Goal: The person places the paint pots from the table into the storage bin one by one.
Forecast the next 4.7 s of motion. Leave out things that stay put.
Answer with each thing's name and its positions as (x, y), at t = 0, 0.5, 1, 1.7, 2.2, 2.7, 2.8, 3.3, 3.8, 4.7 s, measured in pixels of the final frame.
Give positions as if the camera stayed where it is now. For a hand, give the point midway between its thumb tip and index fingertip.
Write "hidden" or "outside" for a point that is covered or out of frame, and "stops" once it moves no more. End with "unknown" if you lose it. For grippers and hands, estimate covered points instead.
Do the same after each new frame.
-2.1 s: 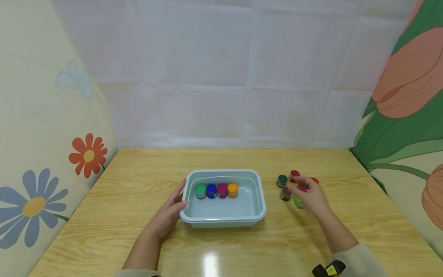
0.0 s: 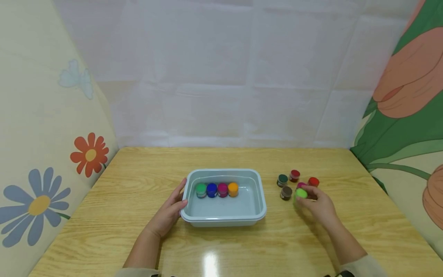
lime green paint pot: (300, 195) (291, 188) (269, 180) (234, 182) (214, 189) (204, 194) (204, 195) (201, 198) stops
right hand: (283, 191) (274, 183) (253, 176) (218, 180) (198, 188) (189, 193) (187, 194) (184, 197) (183, 198) (195, 188)

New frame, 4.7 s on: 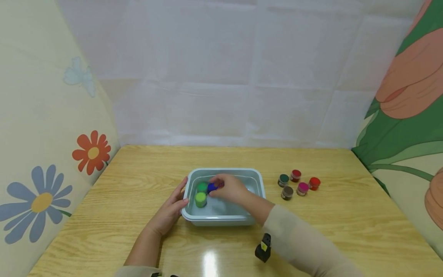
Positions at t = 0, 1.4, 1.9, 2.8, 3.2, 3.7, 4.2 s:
brown paint pot: (287, 193) (287, 193) (287, 193) (288, 191) (286, 189) (283, 181) (277, 176)
right hand: (196, 187) (264, 179) (270, 186) (272, 188) (270, 185) (266, 179) (261, 173)

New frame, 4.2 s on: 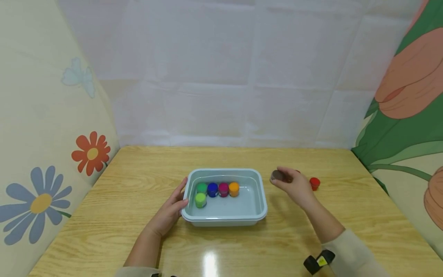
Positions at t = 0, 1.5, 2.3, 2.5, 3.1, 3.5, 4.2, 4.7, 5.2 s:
brown paint pot: (276, 176) (236, 179) (215, 191) (214, 193) (213, 197) stops
right hand: (260, 173) (217, 178) (199, 191) (197, 193) (196, 196) (195, 198) (198, 191) (210, 178) (230, 171)

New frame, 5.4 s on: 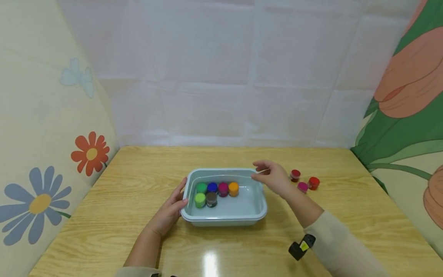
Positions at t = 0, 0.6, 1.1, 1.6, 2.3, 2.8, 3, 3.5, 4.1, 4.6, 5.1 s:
magenta paint pot: (302, 188) (302, 188) (302, 188) (302, 188) (302, 188) (301, 187) (299, 183) (288, 176) (268, 172) (246, 174) (230, 184)
right hand: (238, 169) (266, 172) (280, 175) (285, 181) (285, 184) (284, 183) (282, 180) (271, 172) (251, 169) (229, 173) (214, 182)

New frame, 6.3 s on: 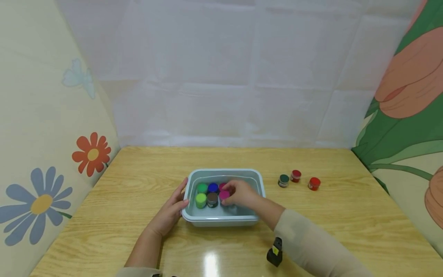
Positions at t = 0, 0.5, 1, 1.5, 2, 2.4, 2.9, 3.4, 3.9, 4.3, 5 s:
right hand: (208, 195) (207, 197) (207, 197) (210, 190) (223, 178) (242, 171) (266, 166) (286, 166) (297, 171) (299, 175) (297, 178)

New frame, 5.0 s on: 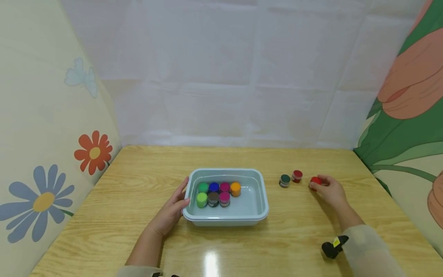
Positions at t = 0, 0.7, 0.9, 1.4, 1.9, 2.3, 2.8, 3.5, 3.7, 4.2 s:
bright red paint pot: (315, 182) (308, 174) (303, 172) (286, 168) (268, 172) (254, 177) (239, 186) (236, 193) (236, 195) (236, 198)
right hand: (299, 178) (291, 169) (285, 167) (268, 165) (250, 169) (236, 174) (221, 185) (219, 193) (219, 194) (219, 197)

